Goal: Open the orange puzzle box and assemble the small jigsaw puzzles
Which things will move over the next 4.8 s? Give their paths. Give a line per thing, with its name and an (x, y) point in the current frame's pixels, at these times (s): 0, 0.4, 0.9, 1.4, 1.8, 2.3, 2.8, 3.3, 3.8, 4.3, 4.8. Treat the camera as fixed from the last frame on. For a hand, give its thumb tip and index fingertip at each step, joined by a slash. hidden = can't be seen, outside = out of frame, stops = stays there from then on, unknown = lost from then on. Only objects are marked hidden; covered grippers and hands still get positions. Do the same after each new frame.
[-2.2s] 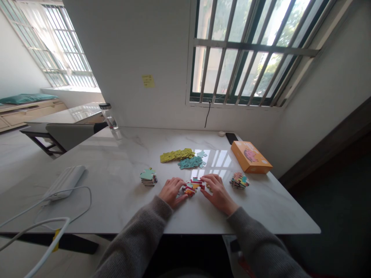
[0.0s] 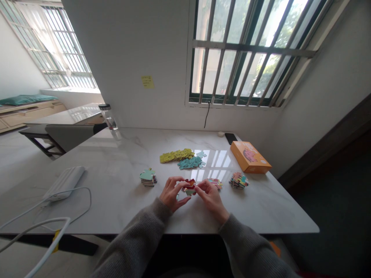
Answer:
red and mint puzzle piece bunch: (189, 187) (176, 188) (170, 195) (170, 195) (171, 195) (181, 193) (180, 189) (187, 197) (170, 193) (171, 195) (175, 199)
left hand: (189, 196)/(189, 184) (177, 193)/(179, 187) (168, 201)/(169, 196) (166, 202)/(168, 197) (174, 195)/(178, 186) (178, 200)/(183, 194) (182, 198)/(180, 193) (183, 202)/(187, 198) (167, 197)/(170, 191) (167, 201)/(169, 197) (179, 198)/(184, 191)
right hand: (196, 187)/(198, 189) (194, 189)/(193, 185) (198, 189)/(194, 186) (191, 194)/(190, 188) (189, 197)/(189, 192) (189, 201)/(187, 193) (192, 196)/(186, 192) (190, 194)/(188, 194) (199, 188)/(194, 185) (194, 192)/(190, 189) (192, 202)/(188, 193)

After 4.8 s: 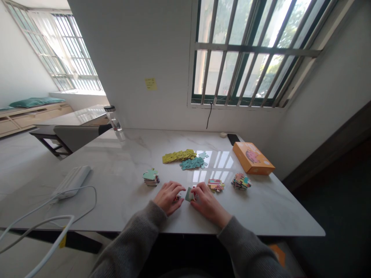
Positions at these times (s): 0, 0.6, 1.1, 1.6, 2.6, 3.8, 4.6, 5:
red and mint puzzle piece bunch: (177, 198) (185, 193) (179, 196) (171, 194) (171, 195) (172, 196) (172, 196) (173, 193)
left hand: (181, 198)/(186, 191) (185, 191)/(184, 191) (178, 201)/(183, 187) (170, 199)/(170, 186) (172, 203)/(173, 188) (173, 207)/(175, 186) (170, 204)/(171, 194) (169, 198)/(171, 195)
right hand: (194, 202)/(190, 193) (195, 193)/(194, 184) (186, 192)/(186, 191) (177, 189)/(175, 184) (173, 201)/(176, 195) (173, 200)/(174, 196) (177, 201)/(172, 186) (176, 197)/(171, 190)

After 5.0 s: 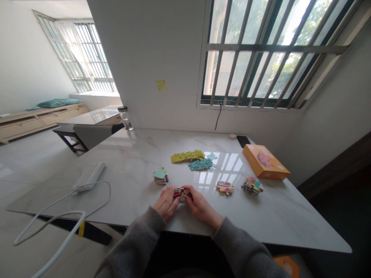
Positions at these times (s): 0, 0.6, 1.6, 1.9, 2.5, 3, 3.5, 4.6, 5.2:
red and mint puzzle piece bunch: (182, 192) (160, 169) stops
pink and yellow puzzle piece bunch: (225, 188) (225, 188) (225, 188) (225, 188) (225, 188) (225, 188) (225, 188) hidden (211, 193)
left hand: (178, 198)/(180, 194) (145, 165)/(152, 162) (152, 164)/(159, 167) (152, 165)/(158, 167) (149, 163)/(155, 163) (164, 195)/(165, 199) (167, 188)/(163, 192) (193, 178)/(195, 172) (200, 183)/(203, 181)
right hand: (186, 197)/(180, 189) (165, 167)/(161, 166) (165, 168)/(160, 165) (166, 167)/(162, 164) (187, 184)/(184, 177) (190, 190)/(188, 181) (190, 193)/(187, 181) (216, 186)/(218, 180) (209, 195)/(210, 193)

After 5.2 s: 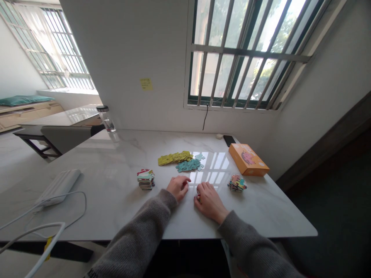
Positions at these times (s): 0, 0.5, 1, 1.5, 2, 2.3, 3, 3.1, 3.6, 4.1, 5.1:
pink and yellow puzzle piece bunch: (199, 194) (196, 190) (196, 186) (194, 185) (194, 188) (195, 190) (199, 185) (200, 186) (217, 178) (236, 179) (239, 179)
left hand: (187, 184)/(191, 182) (203, 197)/(200, 189) (192, 188)/(195, 183) (193, 183)/(192, 179) (192, 184)/(189, 179) (194, 185)/(191, 182) (196, 183)/(196, 181) (196, 183)/(196, 181) (194, 181)/(193, 180) (194, 184)/(193, 183) (182, 181)/(183, 172)
right hand: (197, 197)/(198, 195) (195, 199)/(193, 181) (201, 189)/(198, 174) (199, 190)/(199, 174) (195, 195)/(195, 183) (196, 199)/(196, 189) (203, 184)/(203, 179) (203, 185)/(202, 180) (220, 177)/(218, 171) (241, 175)/(238, 173) (200, 161)/(198, 158)

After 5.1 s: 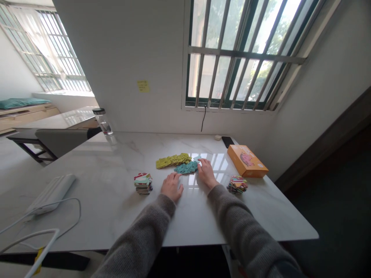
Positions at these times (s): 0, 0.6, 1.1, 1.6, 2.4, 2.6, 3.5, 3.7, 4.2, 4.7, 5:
teal-backed brown puzzle piece bunch: (184, 168) (184, 179) (184, 181) (181, 179) (180, 178) (182, 179) (182, 179) (179, 177) (177, 175) stops
small teal puzzle piece bunch: (194, 165) (191, 176) (191, 180) (188, 184) (205, 174) stops
brown and green puzzle piece: hidden hidden hidden hidden hidden hidden (191, 176) (189, 178) (188, 173) (195, 172) (188, 185)
left hand: (181, 185)/(182, 175) (185, 188)/(184, 175) (184, 187)/(186, 178) (182, 184)/(183, 177) (183, 184)/(181, 176) (182, 185)/(182, 176) (185, 186)/(183, 171) (184, 183)/(181, 170) (183, 179)/(179, 167) stops
right hand: (199, 164)/(196, 160) (190, 178)/(189, 174) (188, 186)/(186, 174) (186, 188)/(184, 178) (189, 181)/(184, 171) (187, 183)/(184, 177) (194, 172)/(194, 170) (191, 176)/(189, 172) (192, 175)/(193, 179) (199, 169)/(199, 177) (192, 181)/(194, 186)

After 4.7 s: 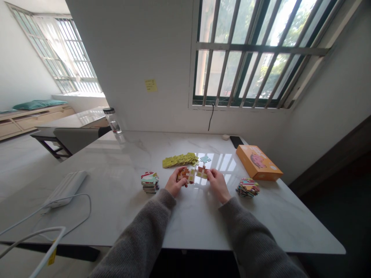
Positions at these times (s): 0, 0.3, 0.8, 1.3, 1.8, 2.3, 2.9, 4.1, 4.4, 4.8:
brown and green puzzle piece: (202, 172) (195, 185) (194, 188) (194, 188) hidden hidden hidden hidden hidden hidden
brown and green puzzle piece: (191, 176) (190, 173) (193, 182) (194, 176) (192, 185) (193, 189) (193, 189) (193, 189) hidden hidden
brown and pink puzzle piece: hidden hidden hidden hidden hidden hidden (191, 179) (195, 181) (191, 186) (191, 190)
left hand: (188, 179)/(186, 168) (186, 178)/(185, 167) (190, 183)/(191, 172) (190, 179)/(187, 168) (184, 173)/(179, 165) (193, 182)/(191, 171) (190, 178)/(187, 168) (181, 172)/(177, 163) (182, 171)/(176, 163) (189, 175)/(187, 171)
right hand: (206, 169)/(206, 177) (198, 181)/(201, 186) (195, 177)/(197, 179) (197, 176)/(202, 181) (197, 183)/(200, 189) (196, 178)/(196, 176) (194, 180)/(200, 185) (199, 177)/(201, 185) (197, 181)/(199, 184) (194, 177)/(196, 182)

